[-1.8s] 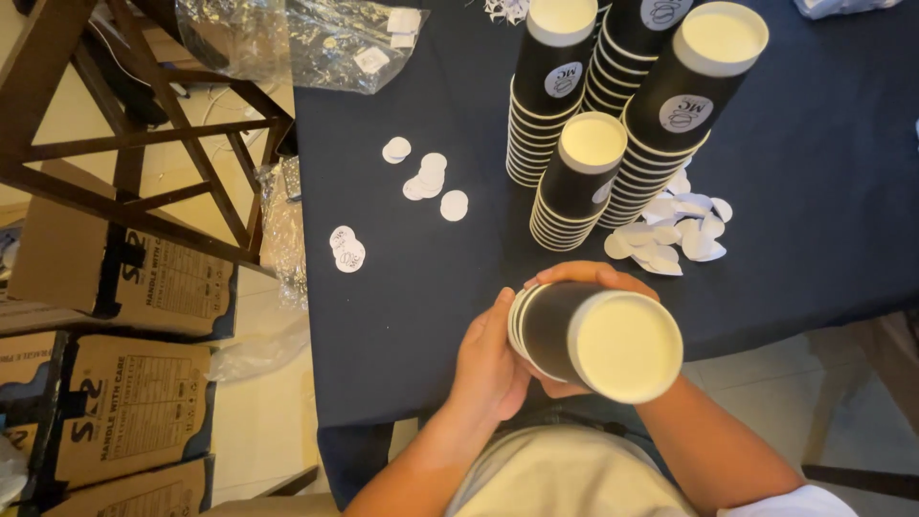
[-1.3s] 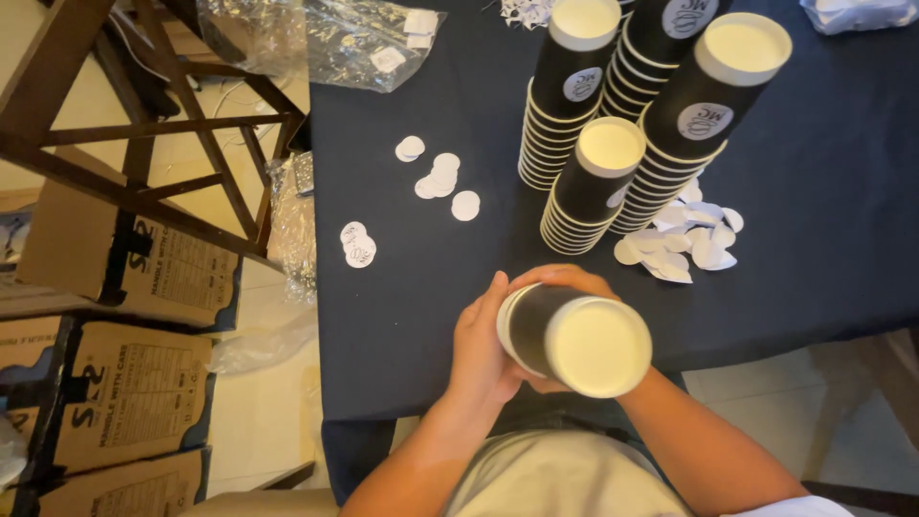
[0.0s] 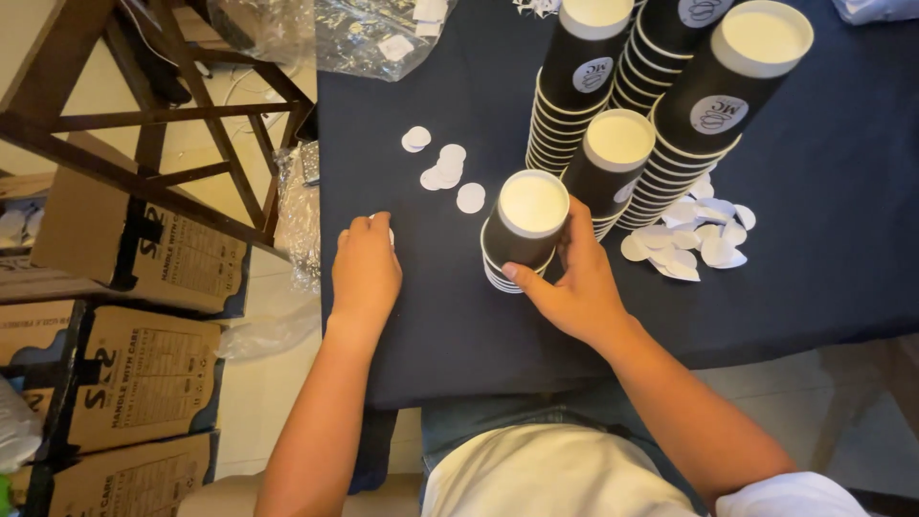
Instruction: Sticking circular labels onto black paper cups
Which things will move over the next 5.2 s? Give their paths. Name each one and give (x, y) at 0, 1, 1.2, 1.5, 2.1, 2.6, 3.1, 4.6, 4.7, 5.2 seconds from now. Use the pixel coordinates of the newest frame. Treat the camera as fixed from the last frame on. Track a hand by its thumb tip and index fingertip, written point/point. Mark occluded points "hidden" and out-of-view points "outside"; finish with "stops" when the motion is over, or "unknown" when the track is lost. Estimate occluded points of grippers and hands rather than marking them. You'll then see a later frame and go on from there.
short stack of unlabeled black paper cups: (517, 247) (483, 195) stops
black paper cup: (527, 223) (561, 290) (535, 258) (527, 238) stops
round white logo sticker: hidden (440, 232) (456, 232) (463, 239) (558, 278) (567, 271) (565, 273) (567, 287) stops
left hand: (387, 250)/(384, 220) (431, 233)/(430, 223) (444, 234)/(446, 228) (453, 244)/(449, 237) (554, 275)/(547, 260) (562, 290)/(560, 261) (565, 295)/(565, 269) (575, 311)/(577, 284) (574, 311)/(576, 286) (570, 313)/(569, 287)
right hand: (509, 267)/(549, 192) (555, 326)/(541, 253) (530, 296)/(522, 232) (514, 283)/(537, 214) (558, 280)/(574, 243) (569, 282)/(578, 273) (574, 293)/(579, 284) (582, 304)/(581, 284) stops

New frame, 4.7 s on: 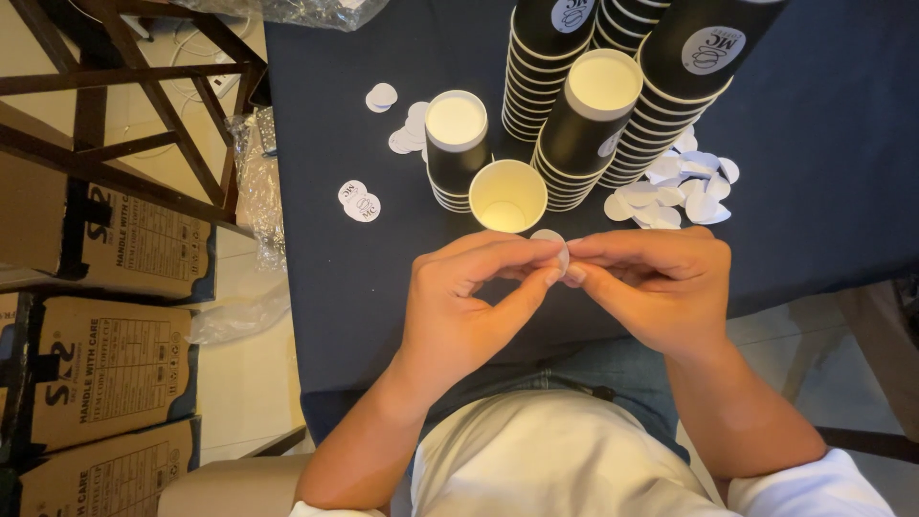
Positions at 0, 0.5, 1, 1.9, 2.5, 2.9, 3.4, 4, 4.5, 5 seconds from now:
round white logo sticker: (553, 250) (550, 252) (546, 254) (541, 251) (548, 264) stops
left hand: (561, 273)/(562, 245) (556, 275)/(555, 248) (553, 279)/(551, 252) (551, 275)/(548, 250) (550, 287)/(548, 255) (557, 300)/(551, 263) stops
right hand: (570, 266)/(569, 245) (567, 270)/(567, 251) (565, 273)/(564, 253) (564, 271)/(561, 253) (563, 278)/(563, 262) (560, 290)/(563, 271) (563, 293)/(567, 272) (557, 292)/(561, 272) stops

